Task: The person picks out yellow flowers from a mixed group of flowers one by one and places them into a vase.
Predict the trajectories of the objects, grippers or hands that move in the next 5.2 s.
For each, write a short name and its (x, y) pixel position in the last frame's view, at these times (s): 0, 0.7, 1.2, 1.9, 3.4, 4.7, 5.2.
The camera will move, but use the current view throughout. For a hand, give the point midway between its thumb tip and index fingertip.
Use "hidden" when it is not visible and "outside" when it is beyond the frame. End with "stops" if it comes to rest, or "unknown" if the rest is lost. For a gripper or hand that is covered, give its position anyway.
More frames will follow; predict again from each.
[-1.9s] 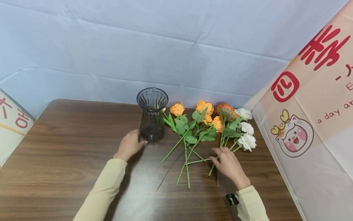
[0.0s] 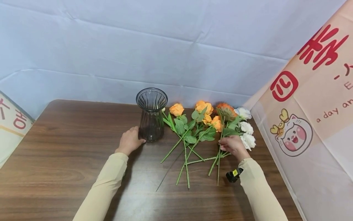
orange sunflower: (223, 127) (226, 126) (229, 125) (229, 124) (233, 125) (232, 101) (231, 91)
right hand: (223, 141) (224, 140) (224, 138) (224, 133) (219, 130) (217, 106) (214, 96)

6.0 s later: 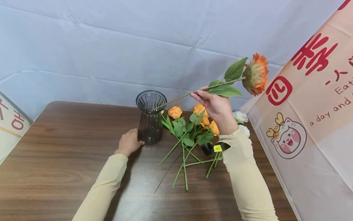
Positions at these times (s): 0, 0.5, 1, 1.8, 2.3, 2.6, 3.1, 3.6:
orange sunflower: (222, 85) (215, 82) (208, 82) (194, 86) (181, 85) stops
right hand: (204, 88) (197, 88) (191, 91) (178, 100) (176, 110) (180, 113) (190, 116) (200, 121)

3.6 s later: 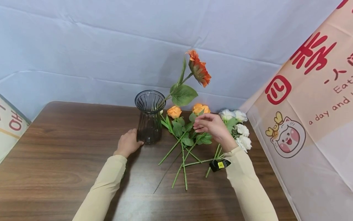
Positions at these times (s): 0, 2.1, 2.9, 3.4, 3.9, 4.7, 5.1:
right hand: (199, 120) (227, 140) (209, 142) (199, 145) (197, 146) stops

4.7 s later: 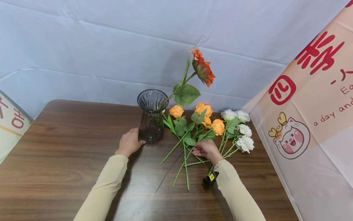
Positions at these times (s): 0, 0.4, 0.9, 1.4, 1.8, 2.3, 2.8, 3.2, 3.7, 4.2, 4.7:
yellow-orange rose: (197, 143) (197, 143) (198, 143) (201, 143) (203, 143) (207, 143) (212, 140) (215, 137) (215, 136) (213, 136) (213, 134)
right hand: (198, 145) (198, 144) (200, 144) (203, 143) (206, 144) (210, 144) (215, 141) (218, 137) (218, 136) (216, 135) (217, 133)

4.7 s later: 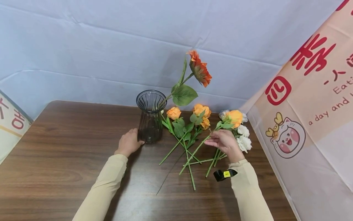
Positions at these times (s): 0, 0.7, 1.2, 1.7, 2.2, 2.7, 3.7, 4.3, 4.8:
yellow-orange rose: (211, 134) (213, 132) (215, 128) (215, 123) (214, 113) (213, 103) (209, 92) (206, 91) (202, 91)
right hand: (215, 133) (217, 130) (220, 127) (221, 120) (222, 111) (220, 104) (217, 92) (208, 91) (200, 92)

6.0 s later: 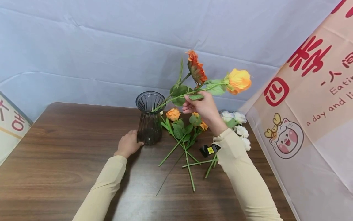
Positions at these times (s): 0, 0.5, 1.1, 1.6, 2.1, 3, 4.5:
yellow-orange rose: (193, 92) (187, 92) (181, 95) (179, 93) stops
right hand: (188, 96) (182, 99) (176, 103) (174, 107) (180, 111) (189, 122) (187, 137)

